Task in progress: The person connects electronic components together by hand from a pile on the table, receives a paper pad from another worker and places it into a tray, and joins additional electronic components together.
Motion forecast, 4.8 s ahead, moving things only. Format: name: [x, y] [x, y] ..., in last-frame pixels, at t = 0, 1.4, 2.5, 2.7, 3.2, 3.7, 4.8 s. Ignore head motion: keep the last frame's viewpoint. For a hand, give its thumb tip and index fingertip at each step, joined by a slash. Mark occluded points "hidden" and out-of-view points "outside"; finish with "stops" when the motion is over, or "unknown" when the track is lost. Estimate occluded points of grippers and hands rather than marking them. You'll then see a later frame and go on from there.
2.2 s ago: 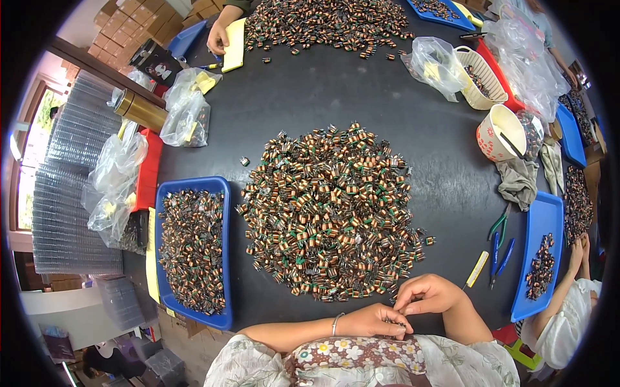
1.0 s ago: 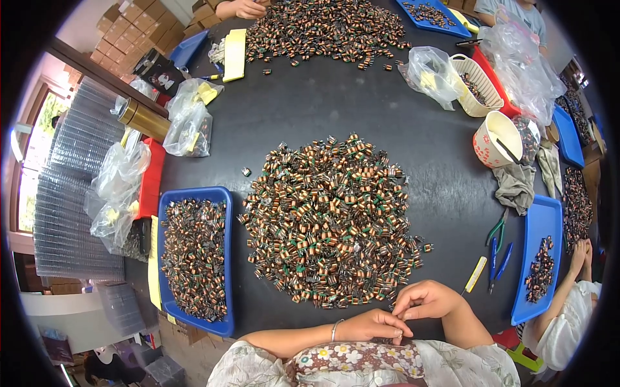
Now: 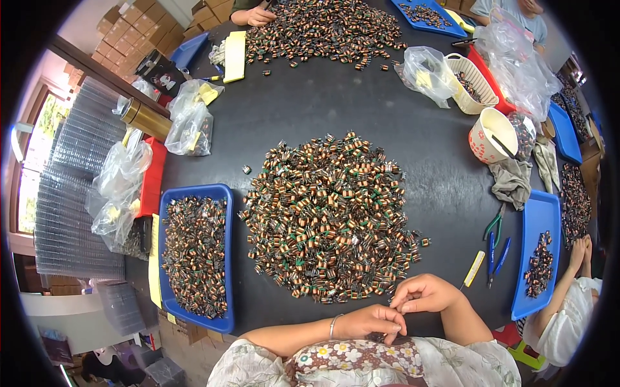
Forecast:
bunch of joined copper coil components: [380, 335] [378, 332] [375, 318] [372, 313] [372, 314] [376, 315] [184, 261]
left hand: [400, 327]/[404, 335] [398, 318]/[394, 329] [384, 320]/[387, 315] [380, 315]/[380, 308] [380, 315]/[380, 309] [384, 315]/[383, 307] [195, 255]/[188, 251]
right hand: [404, 309]/[394, 305] [423, 265]/[425, 259] [414, 274]/[410, 264] [413, 276]/[412, 272] [413, 277]/[411, 271] [395, 314]/[396, 309] [401, 297]/[401, 292]

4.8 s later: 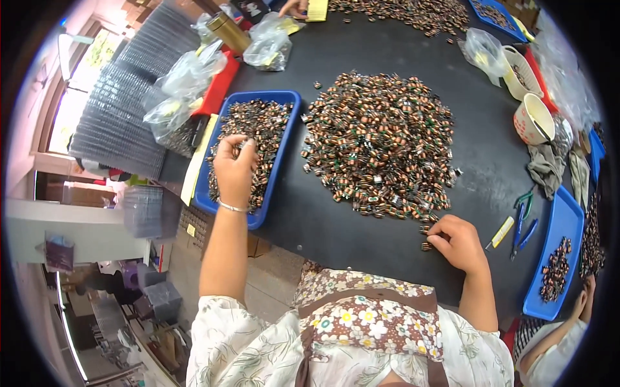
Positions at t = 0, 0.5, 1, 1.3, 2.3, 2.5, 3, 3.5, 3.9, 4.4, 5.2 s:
long yellow paper pad: [199, 160] [204, 150] [204, 154] [196, 138] [380, 52] stops
bunch of joined copper coil components: hidden hidden hidden hidden hidden hidden hidden hidden [457, 214] [463, 213] [411, 244]
left hand: [253, 145]/[247, 140] [199, 162]/[190, 160] [202, 163]/[194, 163] [187, 145]/[181, 145] [426, 72]/[447, 40] unknown
right hand: [433, 238]/[434, 233] [440, 224]/[441, 222] [441, 223]/[442, 222] [439, 223]/[441, 222] [438, 226]/[438, 220] [449, 215]/[448, 212] [445, 212]/[449, 202] [454, 214]/[453, 202] [458, 218]/[457, 208] [463, 216]/[464, 205] [464, 193]/[463, 180]

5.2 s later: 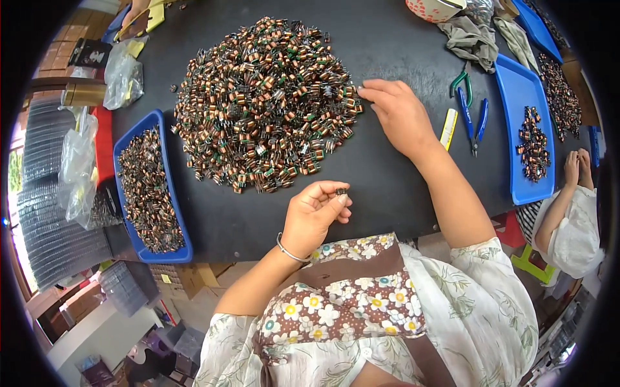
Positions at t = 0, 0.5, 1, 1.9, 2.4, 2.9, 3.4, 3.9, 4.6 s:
bunch of joined copper coil components: [341, 193] [339, 192] [342, 193] [342, 194] [336, 196] [331, 192] [330, 195] [327, 198] [365, 174]
left hand: [343, 196]/[346, 187] [344, 195]/[344, 186] [337, 191]/[346, 178] [345, 197]/[345, 190] [343, 197]/[341, 191] [341, 194]/[336, 183] [339, 194]/[335, 187] [342, 196]/[337, 191] [365, 185]/[364, 164]
right hand: [377, 106]/[368, 94] [375, 155]/[373, 147] [357, 186]/[351, 183] [357, 187]/[355, 182] [368, 144]/[359, 131] [352, 182]/[352, 175] [357, 160]/[351, 153] [348, 165]/[339, 153] [371, 148]/[363, 135]

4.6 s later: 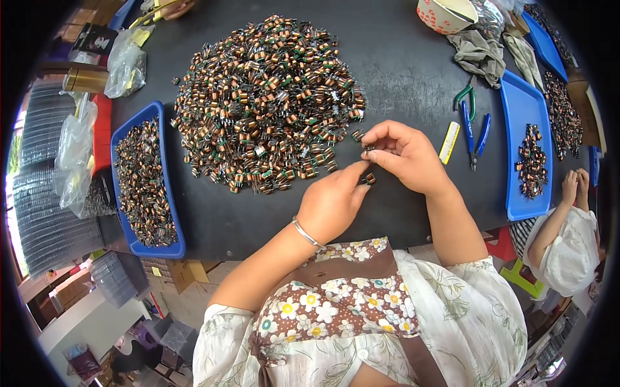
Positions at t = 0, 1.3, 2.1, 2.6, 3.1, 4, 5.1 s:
bunch of joined copper coil components: [365, 179] [330, 220] [331, 195] [324, 193] [329, 193] [327, 193] [323, 192]
left hand: [364, 190]/[364, 169] [338, 202]/[356, 197] [342, 193]/[343, 186] [338, 191]/[336, 183] [339, 193]/[337, 185] [344, 196]/[338, 191] [333, 194]/[328, 187]
right hand: [373, 153]/[366, 140] [356, 152]/[349, 138] [359, 119]/[359, 110] [346, 185]/[347, 178] [354, 128]/[346, 115] [342, 162]/[337, 146] [350, 183]/[347, 170]

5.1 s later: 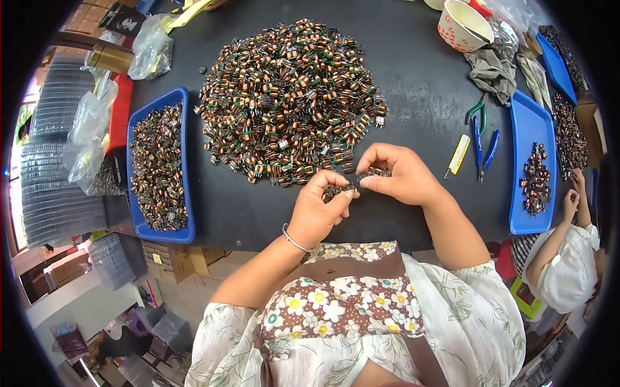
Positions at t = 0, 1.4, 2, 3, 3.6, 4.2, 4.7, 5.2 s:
bunch of joined copper coil components: [339, 190] [345, 228] [348, 228] [349, 228] [348, 225] [352, 216] [356, 201] [352, 196]
left hand: [349, 192]/[345, 185] [364, 206]/[364, 224] [366, 211]/[370, 220] [365, 206]/[379, 215] [365, 205]/[381, 207] [365, 202]/[375, 204] [365, 201]/[369, 202] [362, 198]/[367, 197]
right hand: [366, 182]/[364, 170] [365, 179]/[361, 167] [385, 189]/[383, 175] [385, 185]/[382, 170] [376, 172]/[377, 168] [371, 180]/[366, 167] [382, 164]/[375, 152] [394, 159]/[395, 150]

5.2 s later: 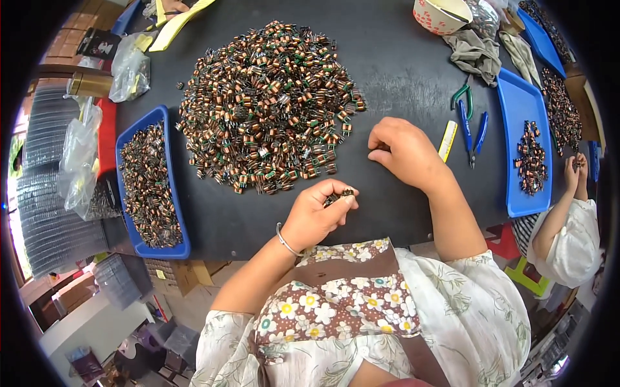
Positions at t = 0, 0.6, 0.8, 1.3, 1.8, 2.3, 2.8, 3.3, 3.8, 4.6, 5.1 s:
bunch of joined copper coil components: [338, 196] [329, 206] [326, 200] [337, 194] [335, 193] [338, 190] [275, 181] [134, 144] hidden hidden hidden
left hand: [349, 198]/[354, 196] [339, 195]/[345, 189] [337, 191]/[341, 185] [350, 195]/[350, 187] [348, 193]/[345, 185] [347, 193]/[346, 185] [280, 182]/[275, 172] [143, 138]/[135, 129] [221, 53]/[219, 44] [335, 190]/[341, 184] [197, 20]/[206, 10]
right hand: [378, 155]/[378, 145] [352, 197]/[345, 190] [359, 167]/[347, 157] [368, 137]/[360, 127] [357, 193]/[355, 182] [374, 155]/[371, 141] [379, 159]/[375, 139] [378, 158]/[376, 142] [380, 158]/[372, 142] [375, 151]/[374, 143] [374, 149]/[375, 142]

